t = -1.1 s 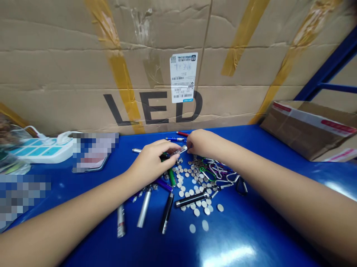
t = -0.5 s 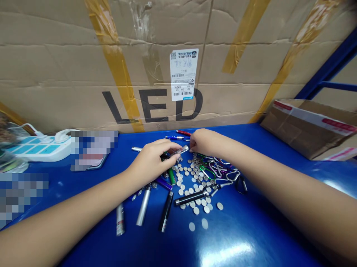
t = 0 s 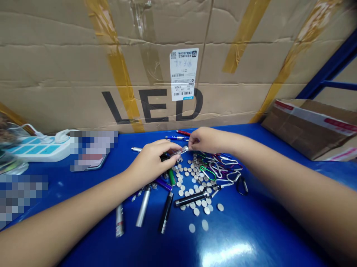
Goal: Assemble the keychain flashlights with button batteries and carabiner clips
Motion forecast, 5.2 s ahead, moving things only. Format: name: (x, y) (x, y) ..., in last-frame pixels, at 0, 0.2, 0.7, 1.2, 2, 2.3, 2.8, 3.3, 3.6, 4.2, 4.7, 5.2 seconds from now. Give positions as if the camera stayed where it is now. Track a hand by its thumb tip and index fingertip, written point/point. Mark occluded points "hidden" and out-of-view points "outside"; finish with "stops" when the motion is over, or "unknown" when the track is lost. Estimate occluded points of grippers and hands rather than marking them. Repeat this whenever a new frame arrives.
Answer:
silver keychain flashlight: (180, 151) (180, 152) (179, 155) (179, 153) (179, 152) (177, 152) (177, 151) (179, 159) (179, 156) (177, 155) (167, 141) (170, 146)
silver flashlight with label: (119, 220) (119, 220) (119, 220) (119, 220) (119, 220) (119, 220) (119, 220) (119, 220) (119, 220) (113, 219) (110, 217) (107, 217)
button battery: hidden hidden hidden hidden (189, 161) (185, 149) (184, 150) hidden hidden hidden hidden hidden
left hand: (177, 156)/(182, 151) (177, 156)/(182, 151) (179, 157)/(184, 153) (178, 155)/(183, 151) (178, 156)/(182, 152) (178, 156)/(183, 151) (178, 156)/(182, 152) (181, 162)/(187, 157) (178, 158)/(184, 154) (178, 159)/(183, 154) (170, 145)/(171, 140) (172, 148)/(175, 143)
right hand: (190, 148)/(192, 151) (193, 145)/(195, 149) (189, 152)/(189, 150) (201, 148)/(189, 150) (191, 159)/(191, 160) (188, 146)/(189, 145) (186, 150)/(184, 147) (207, 164)/(198, 163) (205, 165)/(203, 165) (204, 174)/(205, 172) (197, 156)/(196, 156) (196, 152)/(193, 153)

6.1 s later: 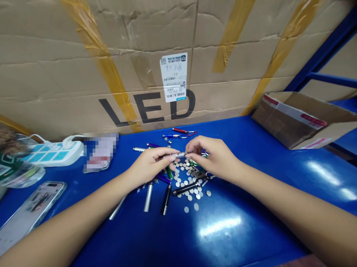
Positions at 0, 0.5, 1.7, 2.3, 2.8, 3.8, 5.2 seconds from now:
silver keychain flashlight: (176, 156) (175, 154) (172, 152) (180, 163) (175, 164) (177, 162) (179, 161)
silver carabiner clip: hidden hidden (217, 174) (203, 160) (193, 168) (196, 162) (192, 160)
silver flashlight end cap: (184, 154) (182, 153) (180, 149) (188, 162) (182, 160) (184, 159) (185, 159)
left hand: (175, 157)/(181, 154) (173, 157)/(178, 154) (174, 153)/(179, 145) (182, 164)/(190, 159) (186, 166)/(175, 174) (188, 162)/(179, 172) (186, 162)/(182, 169)
right hand: (189, 154)/(190, 154) (184, 156)/(185, 152) (218, 172)/(216, 172) (209, 168)/(205, 165) (194, 172)/(191, 170) (194, 166)/(200, 171) (195, 163)/(198, 162)

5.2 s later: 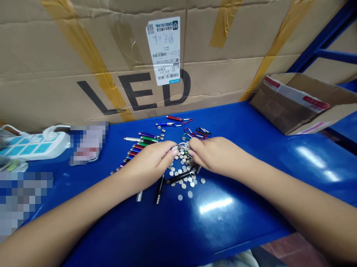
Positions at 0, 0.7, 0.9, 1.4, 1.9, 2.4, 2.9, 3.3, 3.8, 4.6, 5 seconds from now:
silver keychain flashlight: (172, 150) (177, 157) (176, 158) (174, 160) (172, 158) (161, 125) (164, 124) (160, 125) stops
silver carabiner clip: (185, 148) (191, 157) (192, 157) (186, 160) (189, 157) (173, 126) stops
silver flashlight end cap: (177, 147) hidden hidden hidden (181, 156) hidden hidden hidden hidden hidden hidden
left hand: (179, 150)/(175, 157) (181, 157)/(184, 152) (180, 158)/(186, 155) (177, 160)/(181, 159) (178, 159)/(181, 153) (168, 128)/(168, 126) (167, 126)/(168, 124) (145, 123)/(147, 124) (146, 133)/(150, 135) stops
right hand: (189, 151)/(193, 150) (189, 151)/(196, 164) (189, 152)/(200, 165) (186, 155)/(190, 161) (187, 158)/(190, 163) (196, 136)/(189, 134) (196, 140)/(189, 141) (196, 143)/(189, 144) (197, 143)/(190, 144) (190, 151)/(186, 150) (187, 147)/(185, 146)

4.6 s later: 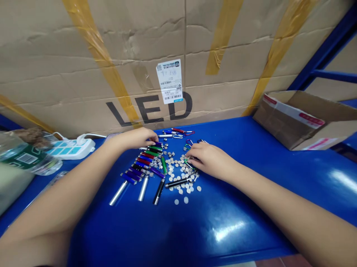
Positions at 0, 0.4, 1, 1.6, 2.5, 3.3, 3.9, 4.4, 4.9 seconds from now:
purple keychain flashlight: (156, 143) (157, 144) (164, 150) (175, 163) (175, 159) (170, 159) stops
button battery: hidden hidden hidden hidden hidden (183, 166) (179, 158) (176, 159) (174, 159)
left hand: (153, 143)/(157, 144) (154, 143)/(158, 144) (163, 151)/(167, 150) (171, 165)/(180, 161) (171, 161)/(178, 158) stops
right hand: (189, 160)/(186, 159) (187, 156)/(186, 156) (184, 154)/(182, 158) (185, 169)/(188, 166) (184, 161)/(184, 161) (186, 167)/(184, 170) (182, 162)/(181, 161) (181, 160)/(179, 157) (182, 163)/(177, 161)

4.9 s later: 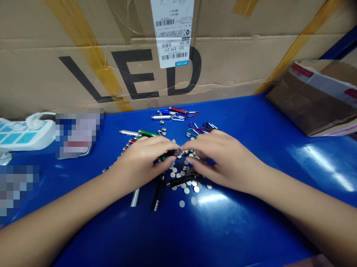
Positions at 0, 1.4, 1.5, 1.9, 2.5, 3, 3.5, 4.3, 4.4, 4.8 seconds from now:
purple keychain flashlight: (172, 152) (174, 155) (174, 155) (173, 154) (172, 152) (177, 157) (170, 144) (167, 143) (168, 145) (172, 149)
metal flashlight end cap: hidden hidden hidden hidden hidden hidden (190, 142) (187, 134) (183, 139) (183, 145)
left hand: (171, 154)/(180, 150) (174, 157)/(182, 154) (175, 157)/(183, 154) (174, 156)/(182, 152) (170, 154)/(179, 150) (173, 159)/(183, 155) (168, 149)/(175, 143) (167, 147)/(176, 139) (169, 148)/(178, 142) (173, 149)/(179, 148)
right hand: (190, 157)/(183, 153) (183, 153)/(186, 157) (183, 154)/(186, 155) (192, 153)/(185, 151) (198, 158)/(196, 160) (187, 155)/(188, 156) (193, 144)/(189, 144) (186, 132)/(186, 133) (185, 136)/(184, 136) (184, 142)/(186, 146)

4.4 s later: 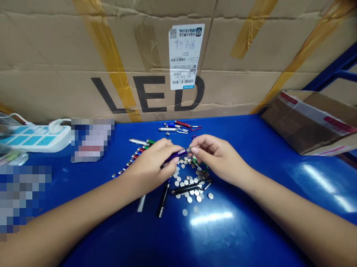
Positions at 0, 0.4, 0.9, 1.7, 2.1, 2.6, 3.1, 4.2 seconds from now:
purple keychain flashlight: (176, 154) (179, 158) (181, 158) (186, 165) (188, 171) (189, 164) (190, 181) (187, 171)
metal flashlight end cap: (189, 150) (189, 155) (191, 156) (194, 165) (194, 164) (194, 164) hidden hidden
left hand: (176, 158)/(184, 153) (181, 158)/(185, 157) (181, 159)/(187, 157) (187, 167)/(191, 171) (188, 171)/(190, 182) (187, 168)/(182, 168) (192, 179)/(180, 198) (190, 171)/(173, 175)
right hand: (192, 148)/(190, 148) (190, 153)/(191, 157) (193, 156)/(192, 157) (195, 167)/(196, 171) (202, 172)/(202, 182) (194, 159)/(197, 171) (192, 179)/(200, 184) (190, 169)/(199, 181)

